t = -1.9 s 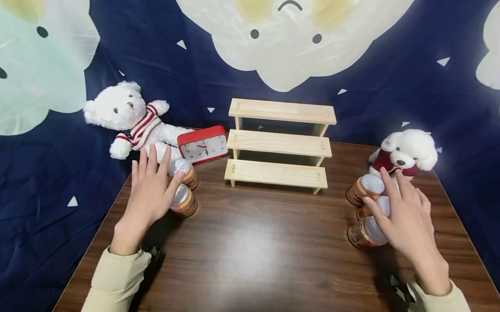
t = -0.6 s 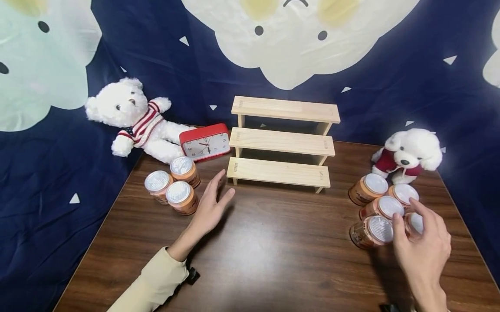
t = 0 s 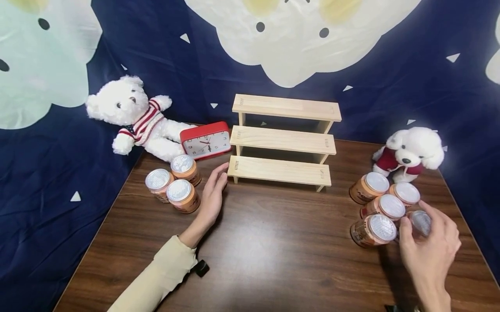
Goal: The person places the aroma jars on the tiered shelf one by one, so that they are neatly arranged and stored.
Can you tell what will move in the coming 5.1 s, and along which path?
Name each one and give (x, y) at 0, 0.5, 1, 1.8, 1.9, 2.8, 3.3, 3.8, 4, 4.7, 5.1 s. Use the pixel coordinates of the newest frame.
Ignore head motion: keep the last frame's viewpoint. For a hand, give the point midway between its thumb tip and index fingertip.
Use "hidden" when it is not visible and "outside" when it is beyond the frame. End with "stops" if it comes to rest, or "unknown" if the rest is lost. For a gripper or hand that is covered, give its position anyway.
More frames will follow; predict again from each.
orange aroma jar with silver lid: (414, 224) (414, 225) (414, 225) (423, 220) (427, 219) (414, 186) (377, 173) (337, 164) (325, 158) (298, 135) (286, 121)
left hand: (220, 169) (221, 169) (227, 171) (227, 171) (227, 171) (227, 170) (227, 170) (229, 172) stops
right hand: (409, 213) (413, 216) (414, 217) (431, 211) (435, 210) (424, 172) (379, 161) (333, 151) (317, 143) (287, 117) (273, 103)

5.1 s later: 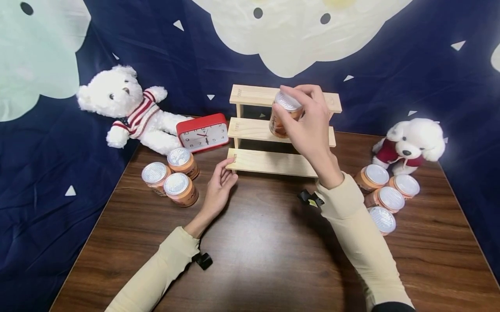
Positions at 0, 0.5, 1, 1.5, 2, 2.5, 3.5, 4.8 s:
orange aroma jar with silver lid: (285, 114) (273, 98) (268, 92) (262, 86) (258, 82) (258, 81) (255, 78) (256, 77)
right hand: (272, 95) (261, 79) (254, 71) (247, 66) (246, 67) (249, 73) (249, 72) (266, 85)

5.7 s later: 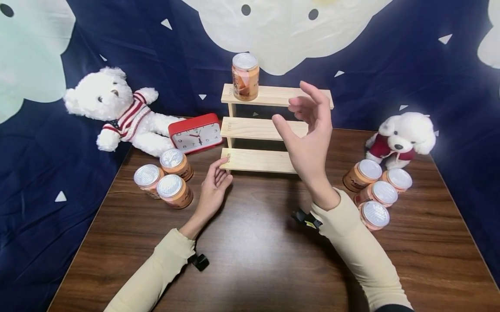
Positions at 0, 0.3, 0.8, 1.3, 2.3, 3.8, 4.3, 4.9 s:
right hand: (281, 99) (287, 111) (304, 130) (326, 144) (374, 172) (383, 205) (377, 209) (370, 212)

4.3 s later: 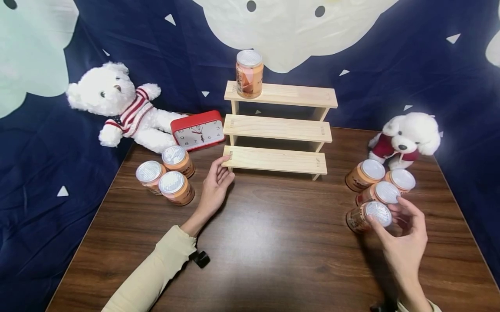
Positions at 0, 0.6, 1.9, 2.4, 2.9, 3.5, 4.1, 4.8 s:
orange aroma jar with silver lid: (369, 217) (369, 217) (366, 210) (361, 197) (347, 187) (333, 169) (318, 156) (308, 137)
right hand: (380, 209) (373, 212) (367, 207) (364, 193) (348, 181) (334, 161) (316, 142) (303, 125)

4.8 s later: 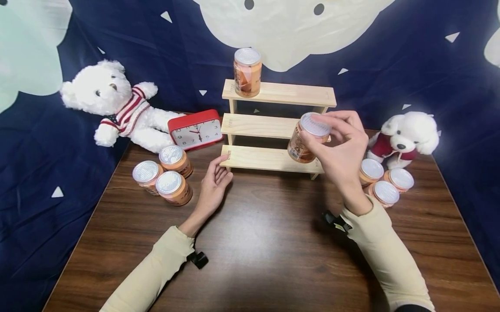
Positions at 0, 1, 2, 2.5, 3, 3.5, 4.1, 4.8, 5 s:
orange aroma jar with silver lid: (308, 138) (302, 109) (294, 91) (290, 88) (288, 84) (286, 80) stops
right hand: (302, 125) (295, 95) (287, 76) (281, 74) (277, 70) (280, 68) (278, 69) (287, 65) (292, 70)

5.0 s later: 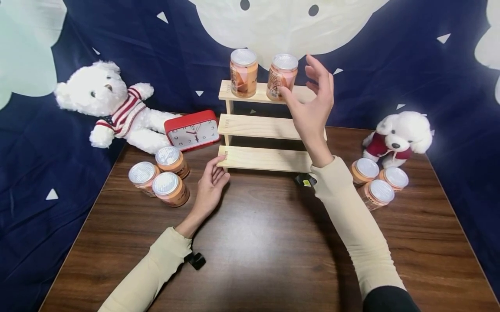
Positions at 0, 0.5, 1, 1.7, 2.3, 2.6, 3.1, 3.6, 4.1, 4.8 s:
right hand: (288, 71) (297, 91) (307, 104) (327, 123) (359, 139) (367, 151) (378, 168) (382, 177) (380, 184) (378, 190)

